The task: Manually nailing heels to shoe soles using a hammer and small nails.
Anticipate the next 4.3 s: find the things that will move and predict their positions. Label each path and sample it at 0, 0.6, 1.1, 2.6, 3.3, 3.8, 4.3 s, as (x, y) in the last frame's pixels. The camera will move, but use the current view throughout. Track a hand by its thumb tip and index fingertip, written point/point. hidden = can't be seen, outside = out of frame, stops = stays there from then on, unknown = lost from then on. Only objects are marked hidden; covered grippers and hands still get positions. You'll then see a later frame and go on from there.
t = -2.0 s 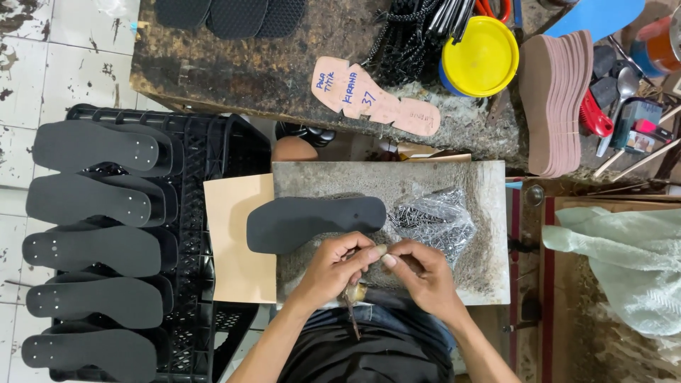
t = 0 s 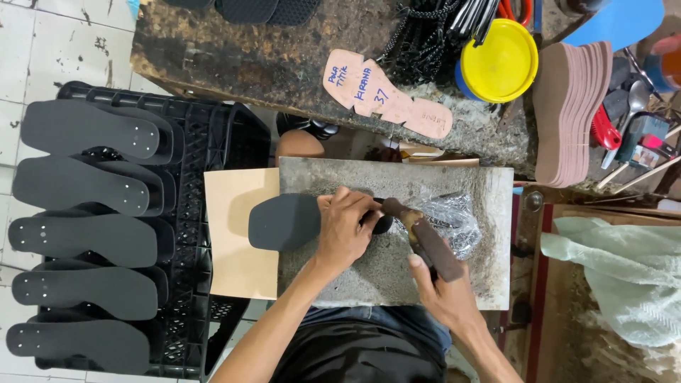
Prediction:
black heeled shoe sole: (313, 219) (307, 221) (305, 224) (309, 223) (303, 231) (308, 227) (310, 221)
cobbler's hammer: (424, 238) (436, 245) (420, 236) (507, 293) (441, 265) (406, 241) (374, 298)
left hand: (383, 210)/(381, 210) (384, 227)/(374, 203) (366, 237)/(363, 196) (372, 237)/(364, 200) (369, 238)/(362, 200) (363, 238)/(362, 200) (361, 230)/(380, 211)
right hand: (418, 259)/(417, 238) (425, 267)/(432, 236) (417, 262)/(425, 262) (482, 311)/(461, 281) (420, 275)/(428, 276) (392, 264)/(404, 258) (399, 269)/(405, 259)

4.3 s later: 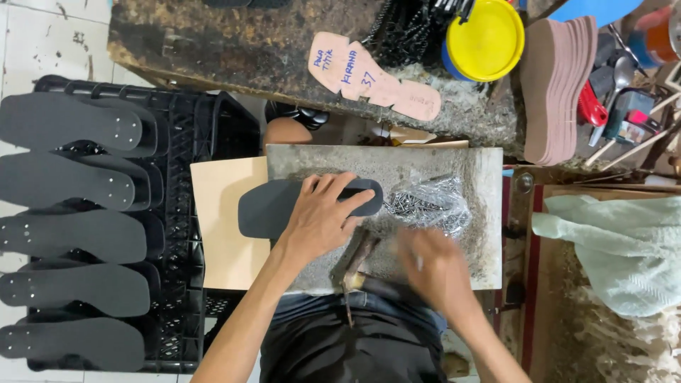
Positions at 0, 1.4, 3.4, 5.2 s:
cobbler's hammer: (367, 283) (367, 283) (429, 251) (445, 270)
left hand: (355, 214)/(373, 194) (371, 206)/(369, 208) (374, 202)/(372, 208) (348, 219)/(349, 182)
right hand: (393, 252)/(399, 242) (426, 215)/(429, 212) (414, 271)/(427, 246) (424, 284)/(440, 255)

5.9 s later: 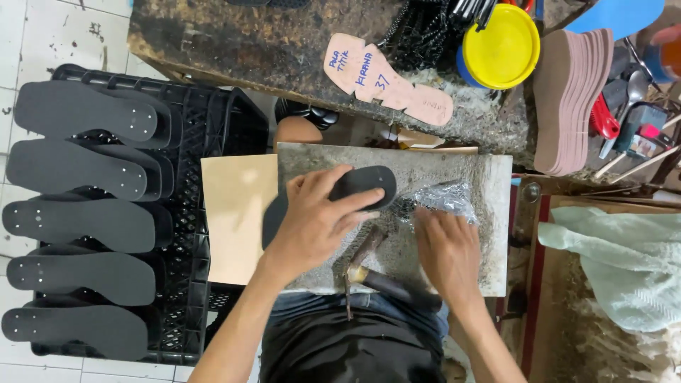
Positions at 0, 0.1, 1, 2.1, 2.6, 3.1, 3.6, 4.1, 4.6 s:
black heeled shoe sole: (328, 202) (320, 208) (320, 202) (318, 201) (311, 203) (304, 204) (302, 206) (302, 206) (312, 207)
cobbler's hammer: (372, 279) (372, 279) (372, 279) (372, 279) (368, 276) (408, 225) (405, 228) (392, 223) (439, 270)
left hand: (365, 214)/(382, 193) (368, 214)/(388, 197) (388, 244)/(384, 233) (346, 202)/(345, 201) (365, 193)/(359, 193) (355, 191)/(358, 198) (353, 191)/(356, 200) (359, 194)/(357, 198) (350, 219)/(344, 185)
right hand: (414, 230)/(416, 221) (413, 212)/(418, 203) (382, 244)/(390, 222) (384, 199)/(387, 191) (375, 294)/(387, 277) (399, 251)/(408, 224) (396, 253)/(405, 242) (391, 247)/(402, 221) (420, 242)/(418, 196)

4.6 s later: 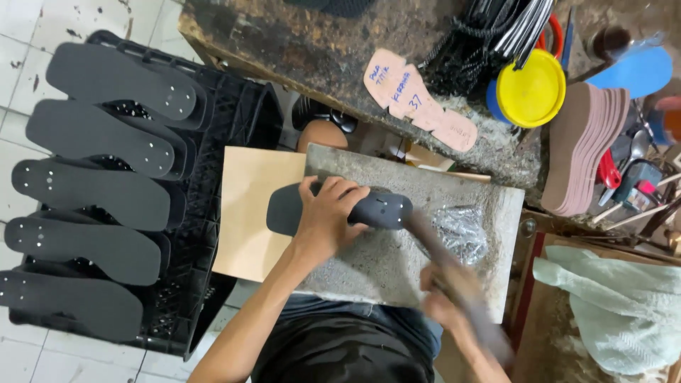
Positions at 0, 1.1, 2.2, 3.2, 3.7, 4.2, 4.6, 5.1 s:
black heeled shoe sole: (335, 209) (333, 209) (340, 207) (353, 203) (348, 202) (344, 204) stops
cobbler's hammer: (458, 285) (425, 250) (395, 288) (395, 288) (395, 288) (432, 286) (447, 252) (442, 262)
left hand: (367, 225)/(367, 193) (358, 224)/(363, 192) (372, 221)/(388, 211) (415, 261)/(416, 251) (388, 219)/(383, 218) (390, 218)/(384, 217) (385, 214)/(389, 219) (384, 213)/(384, 222)
right hand: (431, 258)/(433, 214) (415, 268)/(417, 267) (414, 226)/(418, 212) (416, 257)/(414, 260) (378, 291)/(392, 272) (412, 308)/(415, 288) (418, 278)/(424, 254) (416, 281)/(426, 268)

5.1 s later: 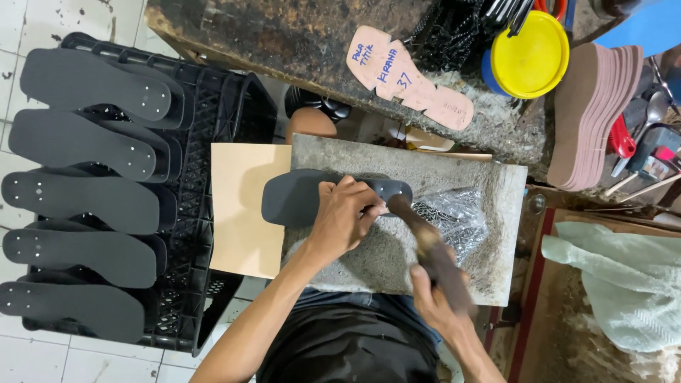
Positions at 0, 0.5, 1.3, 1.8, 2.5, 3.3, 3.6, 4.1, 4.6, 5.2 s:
black heeled shoe sole: (329, 196) (333, 198) (331, 198) (331, 198) (271, 223) (61, 200) (65, 198) stops
cobbler's hammer: (434, 253) (487, 283) (469, 284) (407, 236) (342, 262) (342, 262) (342, 262) (342, 262) (342, 262) hidden
black heeled shoe sole: hidden hidden hidden hidden outside outside outside outside outside (350, 221)
left hand: (377, 202)/(377, 211) (369, 218)/(365, 177) (358, 215)/(361, 179) (355, 212)/(360, 179) (263, 249)/(242, 226) (99, 211)/(91, 210) (109, 209)/(99, 211) (295, 187)/(295, 182) (349, 178)/(352, 168) (315, 155)/(333, 147)
right hand: (414, 270)/(425, 256) (457, 294)/(446, 271) (429, 271)/(422, 259) (398, 258)/(408, 252) (327, 226)/(324, 211) (133, 219)/(119, 197) (128, 220)/(120, 202) (257, 29)/outside outside (378, 235)/(378, 225)

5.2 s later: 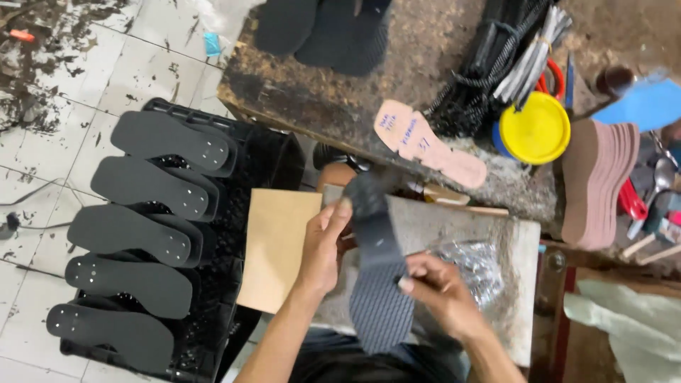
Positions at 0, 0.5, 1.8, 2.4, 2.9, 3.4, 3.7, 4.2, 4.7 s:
cobbler's hammer: hidden hidden (397, 333) (399, 336) (399, 336) (399, 336) (399, 336) (397, 330) (457, 321)
black heeled shoe sole: (377, 266) (403, 329) (364, 261) (359, 247) (364, 250) (369, 247) (369, 247) (362, 247) (361, 249)
left hand: (350, 207)/(364, 200) (413, 283)/(406, 275) (385, 275)/(393, 245) (388, 261)/(404, 249) (408, 274)/(416, 253) (436, 288)/(440, 279) (436, 301)/(432, 286) (425, 251)/(418, 247) (423, 247)/(419, 249)
right hand: (401, 281)/(400, 272) (425, 287)/(423, 258) (394, 344)/(396, 318) (427, 274)/(426, 274) (470, 270)/(468, 267) (434, 277)/(433, 267) (428, 274)/(432, 272) (397, 338)/(410, 319) (443, 343)/(453, 330)

